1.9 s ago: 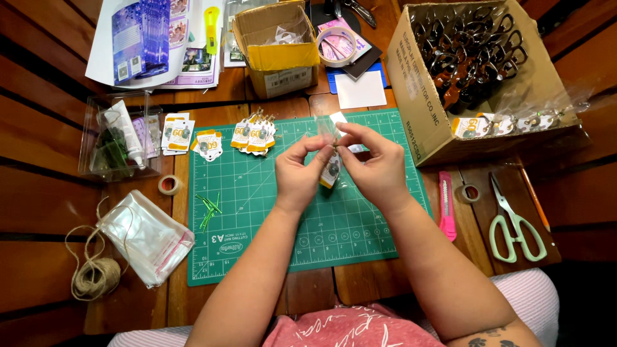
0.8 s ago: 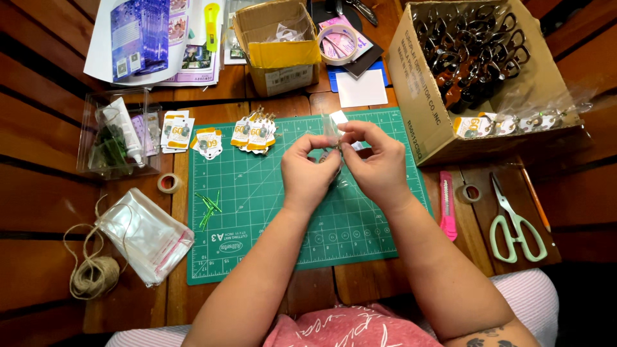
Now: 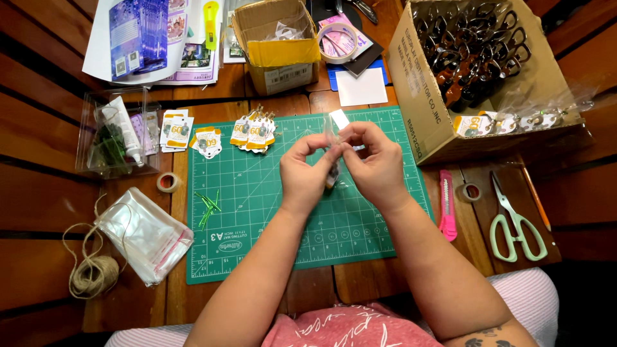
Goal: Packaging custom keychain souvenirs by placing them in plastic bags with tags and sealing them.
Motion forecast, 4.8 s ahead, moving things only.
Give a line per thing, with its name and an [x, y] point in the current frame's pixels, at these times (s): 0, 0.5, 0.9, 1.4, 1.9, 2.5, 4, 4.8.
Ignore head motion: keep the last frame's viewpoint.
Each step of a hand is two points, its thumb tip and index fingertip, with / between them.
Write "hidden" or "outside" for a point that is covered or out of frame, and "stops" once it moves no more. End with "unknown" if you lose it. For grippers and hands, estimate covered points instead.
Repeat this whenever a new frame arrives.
right hand: [346, 144]/[343, 135] [340, 143]/[340, 132] [341, 146]/[344, 142] [336, 146]/[333, 136] [340, 142]/[334, 142] [340, 142]/[339, 145] [334, 145]/[333, 151] [338, 149]/[345, 151]

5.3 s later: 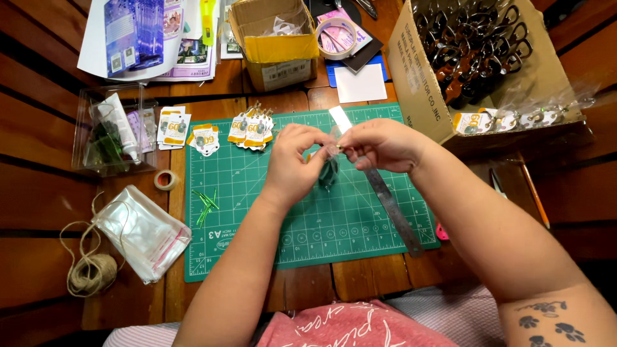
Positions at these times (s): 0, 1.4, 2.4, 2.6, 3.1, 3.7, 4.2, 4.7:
right hand: [343, 147]/[344, 152] [338, 148]/[338, 133] [344, 134]/[340, 145] [343, 136]/[340, 145] [336, 133]/[338, 141] [338, 137]/[337, 141] [335, 145]/[336, 148] [339, 132]/[337, 143]

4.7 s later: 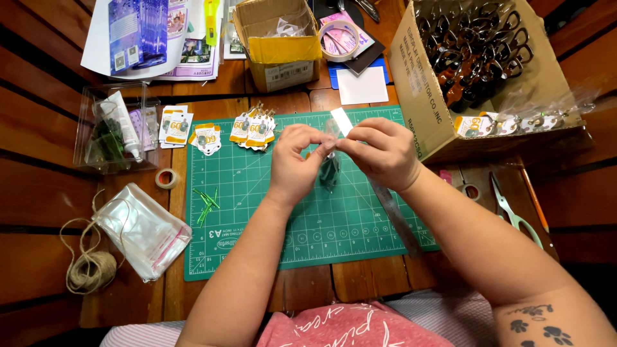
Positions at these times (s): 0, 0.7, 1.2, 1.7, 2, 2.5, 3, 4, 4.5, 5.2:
keychain souvenir in clear plastic bag with tag: [330, 163] [331, 164] [329, 162] [329, 161] [330, 161] [332, 163] [331, 166] [341, 155] [336, 154] [322, 156]
left hand: [333, 141]/[332, 141] [337, 150]/[332, 146] [334, 144]/[332, 137] [336, 144]/[332, 140] [337, 144]/[331, 139] [343, 150]/[335, 144] [341, 147]/[338, 144] [340, 138]/[330, 136] [336, 133]/[326, 124] [329, 139]/[328, 131]
right hand: [343, 132]/[340, 144] [343, 145]/[342, 150] [342, 141]/[336, 146] [340, 134]/[337, 137] [339, 135]/[340, 139] [346, 146]/[343, 149] [346, 148]/[353, 150] [338, 119]/[336, 108] [345, 109]/[350, 92] [335, 142]/[335, 135]

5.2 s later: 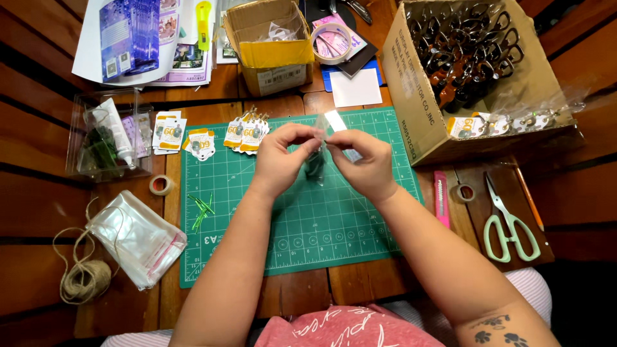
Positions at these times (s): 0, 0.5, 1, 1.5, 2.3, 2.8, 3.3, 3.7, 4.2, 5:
right hand: [329, 145]/[328, 137] [325, 135]/[323, 138] [324, 135]/[322, 137] [330, 137]/[325, 139] [328, 126]/[326, 129] [327, 129]/[326, 134] [333, 135]/[332, 142] [330, 135]/[327, 130] [328, 139]/[324, 140] [330, 129]/[329, 129]

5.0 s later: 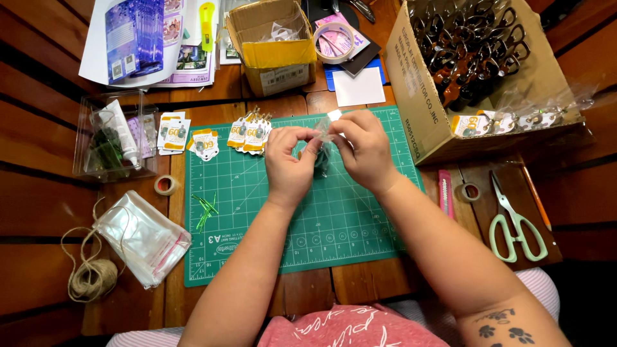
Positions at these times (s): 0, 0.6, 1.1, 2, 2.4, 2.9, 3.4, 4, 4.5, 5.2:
left hand: [322, 136]/[317, 135] [325, 136]/[321, 136] [326, 143]/[317, 127] [321, 139]/[318, 134] [315, 136]/[312, 132] [315, 133]/[311, 127] [320, 135]/[317, 134] [321, 143]/[323, 138] [322, 134]/[319, 112] [332, 124]/[331, 122]
right hand: [332, 129]/[332, 129] [328, 140]/[328, 139] [323, 136]/[328, 131] [320, 134]/[322, 129] [318, 133]/[316, 129] [321, 136]/[318, 131] [320, 136]/[318, 132] [325, 133]/[322, 128] [337, 133]/[336, 114] [331, 108]/[331, 85]

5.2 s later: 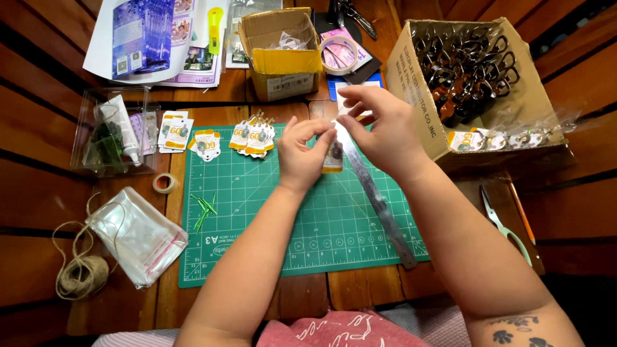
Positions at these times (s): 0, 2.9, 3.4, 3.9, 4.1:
left hand: [336, 131]/[336, 129] [320, 136]/[318, 110] [310, 149]/[306, 133] [308, 165]/[294, 153] [305, 166]/[292, 155]

